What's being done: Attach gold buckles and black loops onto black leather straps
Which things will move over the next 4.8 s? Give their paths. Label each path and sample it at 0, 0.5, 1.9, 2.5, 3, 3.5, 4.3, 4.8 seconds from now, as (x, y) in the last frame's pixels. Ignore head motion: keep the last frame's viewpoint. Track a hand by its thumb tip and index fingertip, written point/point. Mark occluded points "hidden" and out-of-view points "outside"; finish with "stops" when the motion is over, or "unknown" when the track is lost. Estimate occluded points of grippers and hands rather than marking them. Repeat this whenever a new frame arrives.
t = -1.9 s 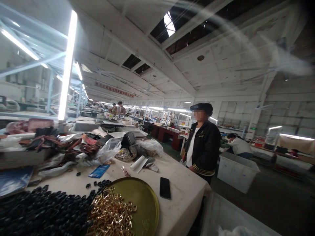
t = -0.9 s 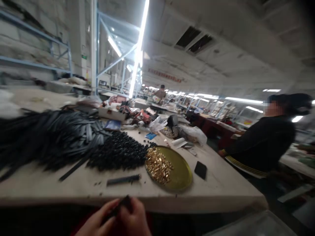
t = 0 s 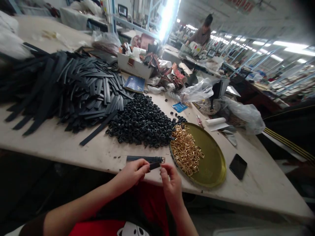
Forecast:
black leather strap: (152, 167) (146, 158) (145, 172) (144, 177) (146, 189) (146, 184) (152, 176) (148, 173)
black loop: hidden (161, 146) (150, 174) (150, 178) (147, 193) (147, 185) (155, 175) (150, 171)
left hand: (150, 166)/(148, 173) (145, 158)/(142, 163) (147, 172)/(143, 170) (148, 181)/(150, 178) (145, 200)/(151, 189) (147, 188)/(148, 189) (154, 176)/(148, 186) (149, 168)/(144, 180)
right hand: (161, 169)/(160, 167) (159, 148)/(159, 150) (153, 170)/(148, 166) (154, 173)/(155, 175) (151, 189)/(149, 189) (153, 183)/(150, 182) (157, 175)/(156, 177) (154, 166)/(150, 163)

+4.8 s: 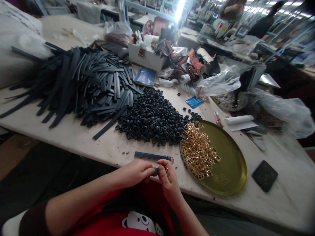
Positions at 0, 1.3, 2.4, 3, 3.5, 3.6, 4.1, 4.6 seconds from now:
black leather strap: (155, 172) (146, 164) (142, 169) stops
black leather strap: (110, 123) (112, 118) (138, 172) (136, 137) (142, 197) (142, 193) (143, 170) (144, 172)
black loop: hidden hidden (163, 143) (158, 162) (161, 172) (159, 173) (164, 161) (160, 163)
left hand: (156, 169)/(150, 180) (111, 125)/(110, 122) (147, 164)/(150, 163) (137, 143)/(137, 137) (136, 213)/(145, 216) (134, 208)/(146, 212) (141, 177)/(147, 166) (141, 179)/(148, 174)
right hand: (161, 167)/(157, 164) (164, 156)/(163, 154) (163, 145)/(163, 146) (162, 160)/(159, 157) (163, 171)/(163, 165) (161, 172)/(161, 166) (166, 162)/(168, 161) (161, 165)/(163, 163)

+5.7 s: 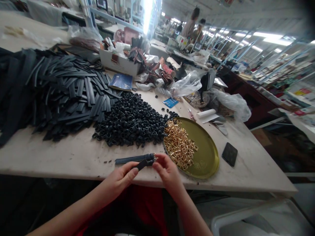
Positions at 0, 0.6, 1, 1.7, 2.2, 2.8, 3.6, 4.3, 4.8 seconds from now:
black leather strap: (140, 167) (145, 155) (134, 165) (133, 174) (134, 178) (135, 191) (141, 182) (143, 187) (143, 192)
gold buckle: (156, 158) (153, 156) (139, 171) (140, 179) (141, 174) (140, 186) (136, 187) (134, 191) (132, 194)
left hand: (139, 170)/(142, 167) (150, 160)/(149, 160) (140, 171)/(140, 173) (136, 178)/(135, 184) (134, 181)/(138, 186) (134, 197)/(136, 203) (140, 186)/(137, 194) (138, 197)/(133, 206) (134, 201)/(130, 211)
right hand: (153, 163)/(154, 157) (154, 153)/(155, 154) (141, 171)/(140, 174) (141, 179)/(139, 171) (142, 172)/(143, 168) (142, 185)/(140, 181) (145, 178)/(142, 184) (143, 187)/(142, 192) (138, 196)/(135, 197)

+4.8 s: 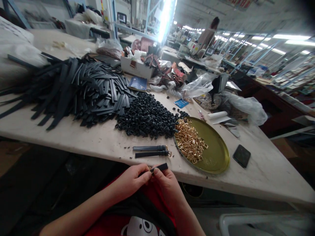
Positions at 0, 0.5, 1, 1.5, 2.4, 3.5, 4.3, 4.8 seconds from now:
black leather strap: (158, 168) (158, 165) (155, 164) (157, 164) (150, 148) (151, 160) (153, 157) (146, 170)
gold buckle: (150, 169) (150, 164) (150, 162) (150, 162) hidden hidden (148, 156) (155, 168)
black loop: hidden hidden hidden hidden (165, 140) hidden (152, 156) (150, 169)
left hand: (152, 174)/(148, 182) (153, 166)/(147, 174) (152, 166)/(147, 172) (154, 166)/(146, 169) (152, 148)/(152, 153) (147, 163)/(148, 167) (149, 158)/(150, 155) (150, 171)/(149, 170)
right hand: (155, 171)/(152, 172) (155, 164)/(153, 168) (155, 165)/(154, 167) (157, 165)/(153, 168) (165, 141)/(165, 140) unknown

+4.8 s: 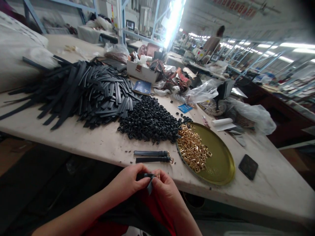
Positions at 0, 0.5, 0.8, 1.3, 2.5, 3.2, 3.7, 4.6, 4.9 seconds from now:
black leather strap: (147, 177) (150, 182) (149, 179) (148, 186) (149, 184) (152, 187) (154, 150) (147, 150) (147, 150)
gold buckle: (157, 176) (165, 183) (160, 180) hidden (160, 184) (164, 189) hidden hidden hidden
black loop: (151, 176) (153, 182) (151, 179) (149, 187) (151, 184) (153, 186) (157, 150) hidden hidden
left hand: (151, 178)/(150, 177) (153, 189)/(157, 182) (150, 185)/(155, 180) (150, 186)/(158, 182) (152, 189)/(146, 198) (155, 189)/(148, 202) (153, 149)/(152, 151) (107, 115)/(103, 113) (103, 118)/(101, 116)
right hand: (155, 177)/(157, 178) (158, 178)/(156, 181) (154, 178)/(153, 180) (153, 183)/(153, 186) (154, 182)/(153, 183) (157, 185)/(153, 184) (163, 150)/(161, 148) (162, 152)/(164, 146) (163, 159)/(162, 153)

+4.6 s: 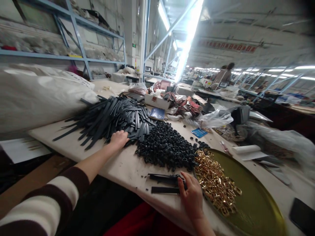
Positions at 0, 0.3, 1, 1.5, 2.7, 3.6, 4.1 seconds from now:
black leather strap: hidden (128, 139) (148, 211) (151, 194) (146, 175) (150, 211) (177, 200)
black loop: hidden hidden hidden (179, 163) (174, 193) (182, 208) hidden
left hand: (129, 139)/(126, 136) (126, 141)/(124, 139) (162, 199)/(165, 200) (163, 182)/(166, 184) (160, 180)/(158, 177) (169, 218)/(173, 206) (176, 203)/(175, 202)
right hand: (180, 180)/(181, 174) (181, 189)/(180, 181) (174, 174)/(171, 174) (179, 164)/(178, 165) (176, 193)/(176, 187) (182, 208)/(181, 201) (184, 201)/(185, 189)

